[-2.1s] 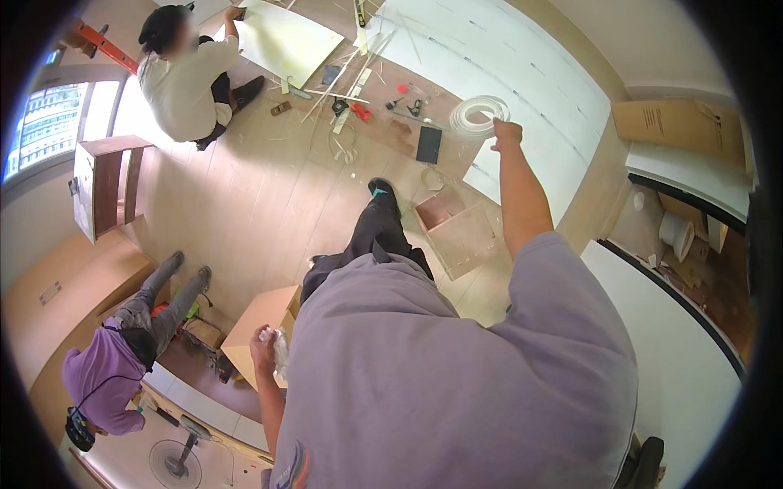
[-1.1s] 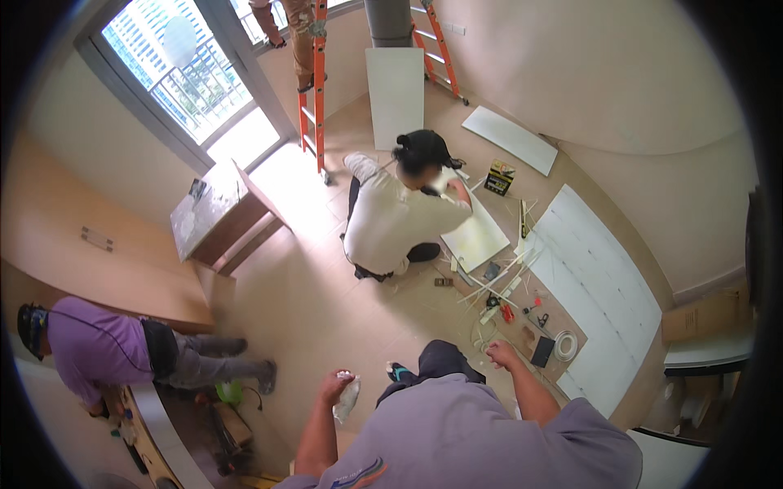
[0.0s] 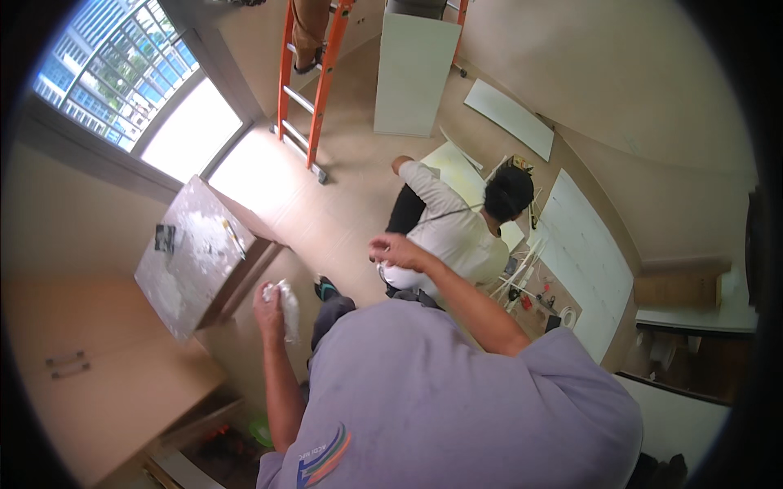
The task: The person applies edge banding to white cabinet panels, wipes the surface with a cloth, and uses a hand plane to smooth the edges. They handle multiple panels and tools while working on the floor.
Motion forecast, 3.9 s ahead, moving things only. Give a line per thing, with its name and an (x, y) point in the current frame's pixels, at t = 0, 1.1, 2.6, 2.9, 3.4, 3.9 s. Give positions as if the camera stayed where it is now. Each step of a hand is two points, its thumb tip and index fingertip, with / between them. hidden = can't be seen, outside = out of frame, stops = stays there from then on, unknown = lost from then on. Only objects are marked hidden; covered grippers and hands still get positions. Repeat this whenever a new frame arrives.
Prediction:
crumpled white cloth: (288, 309) (450, 95) (381, 213) (389, 197) (469, 159) (525, 134)
left hand: (277, 289)/(271, 282) (337, 103)/(339, 107) (380, 92)/(376, 95) (401, 82)/(399, 84) (456, 63)/(457, 70) (480, 62)/(476, 65)
right hand: (371, 255)/(369, 248) (445, 78)/(466, 87) (382, 200)/(376, 213) (385, 182)/(379, 200) (442, 148)/(441, 154) (529, 131)/(532, 139)

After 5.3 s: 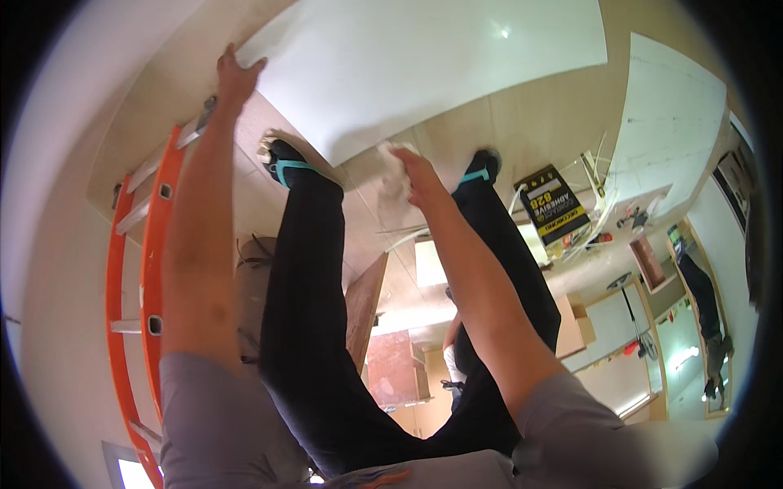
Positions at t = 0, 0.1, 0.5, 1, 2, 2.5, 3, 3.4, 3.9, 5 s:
crumpled white cloth: (393, 186) (382, 175) (372, 176) (442, 270) (557, 377) (570, 349) (632, 331) (681, 308) (697, 291) (653, 318)
white laminated plywood panel: (410, 64) (410, 69) (406, 65) (512, 80) hidden hidden hidden hidden hidden (742, 215)
left hand: (265, 60)/(229, 47) (261, 63)/(234, 49) (237, 58)/(221, 58) (207, 112)/(204, 90) unknown
right hand: (393, 151)/(389, 150) (383, 137)/(380, 137) (375, 142)/(372, 142) (461, 230)/(452, 217) (580, 363)/(578, 354) (592, 352)/(572, 326) (654, 316)/(635, 308) (689, 309)/(671, 304) (707, 282)/(688, 275) (658, 315)/(647, 316)

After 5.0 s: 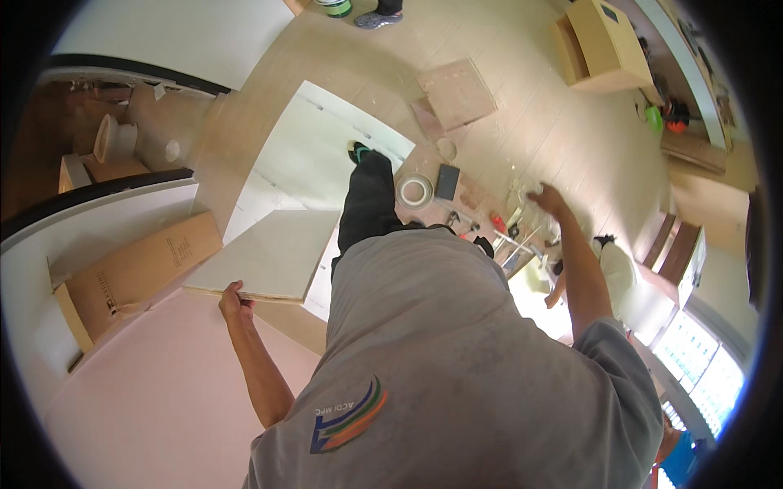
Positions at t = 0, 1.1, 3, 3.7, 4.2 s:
crumpled white cloth: (533, 214) (399, 5) (365, 61) (349, 93) (332, 80)
white laminated plywood panel: (274, 254) (255, 172) (312, 163) (339, 147) (330, 146)
left hand: (240, 282)/(239, 284) (261, 195)/(261, 197) (268, 179)/(247, 181) (335, 148)/(320, 151) (386, 249)/(381, 250)
right hand: (526, 196)/(539, 182) (386, 13)/(378, 20) (347, 66)/(343, 69) (295, 100)/(314, 113) (284, 86)/(297, 97)

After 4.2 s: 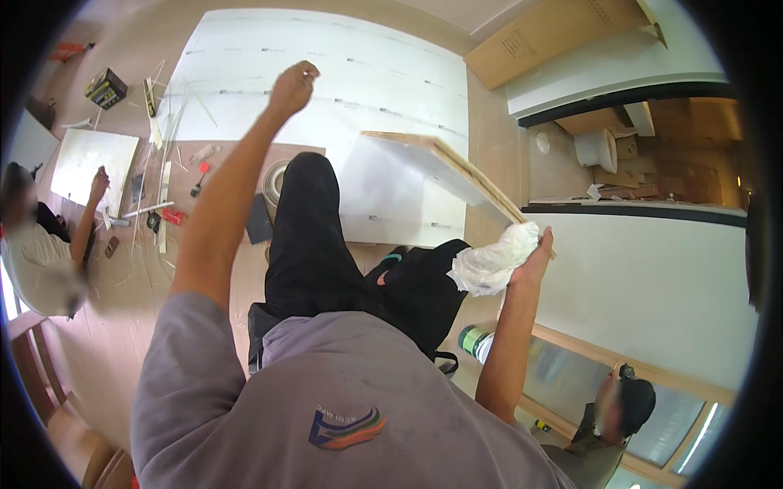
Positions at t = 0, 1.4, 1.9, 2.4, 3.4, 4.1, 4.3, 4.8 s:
crumpled white cloth: (493, 260) (494, 297) (503, 327) (545, 333) (569, 272) (561, 265) (558, 267) (556, 271)
white laminated plywood panel: (450, 177) (479, 182) (479, 216) (515, 249) (501, 244) stops
left hand: (312, 75)/(316, 73) (465, 138)/(472, 116) (569, 186)/(584, 143) (531, 210)/(556, 201) (493, 144)/(500, 125) stops
right hand: (549, 227)/(523, 220) (540, 271)/(523, 256) (553, 284)/(525, 273) (566, 315)/(573, 302) (598, 248)/(597, 241) (596, 240)/(593, 236) (591, 239)/(592, 235) (583, 245)/(593, 237)

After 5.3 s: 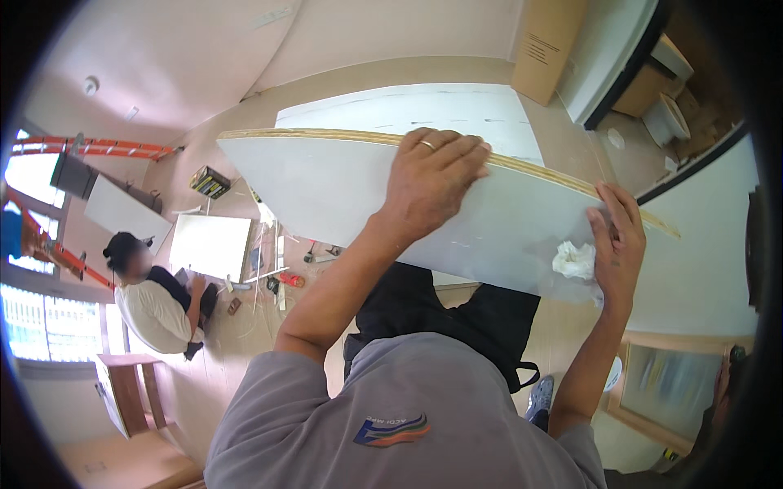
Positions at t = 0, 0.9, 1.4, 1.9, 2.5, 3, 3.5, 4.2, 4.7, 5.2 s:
crumpled white cloth: (575, 260) (582, 265) (585, 263) (585, 277) (585, 271) (586, 272) (586, 265) (586, 274) stops
white laminated plywood panel: (447, 214) (412, 199) (403, 198) (403, 200) (405, 200) (405, 199) (400, 196) (408, 199) (394, 196) (407, 198)
left hand: (479, 170)/(487, 150) (304, 140)/(306, 123) (258, 137)/(259, 120) (287, 137)/(287, 140) (279, 130)/(281, 131) (290, 125)/(285, 131) (251, 133)/(248, 120) (206, 119)/(215, 121) (230, 147)/(229, 134) (194, 128)/(213, 137)
right hand: (594, 215)/(599, 188) (604, 220)/(610, 196) (607, 216)/(611, 193) (610, 233)/(614, 209) (608, 224)/(612, 200) (611, 229)/(615, 205) (608, 219)/(611, 196) (610, 228)/(614, 205) stops

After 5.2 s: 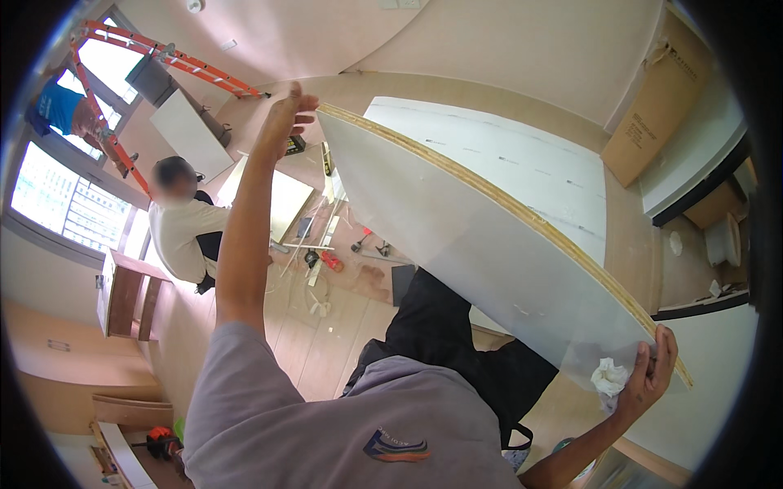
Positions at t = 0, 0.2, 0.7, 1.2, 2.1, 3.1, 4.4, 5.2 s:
crumpled white cloth: (609, 378) (611, 376) (608, 381) (608, 378) (609, 374) (608, 375) (609, 370) (638, 398)
white laminated plywood panel: (486, 242) (491, 245) (497, 252) (497, 244) (545, 289) (539, 287) (581, 322) (594, 330)
left hand: (299, 87)/(315, 102) (336, 114)/(337, 105) (338, 112)/(337, 116) (336, 103)/(341, 100) (532, 219)/(534, 223) (557, 200)/(538, 197) (612, 302)/(628, 301) (632, 324)/(654, 313)
right hand: (647, 347)/(660, 328) (648, 344)/(660, 325) (646, 351)/(659, 332) (643, 348)/(655, 331) (639, 341)/(657, 324) (639, 343)/(657, 325) (636, 340)/(654, 323) (661, 371)/(680, 357)

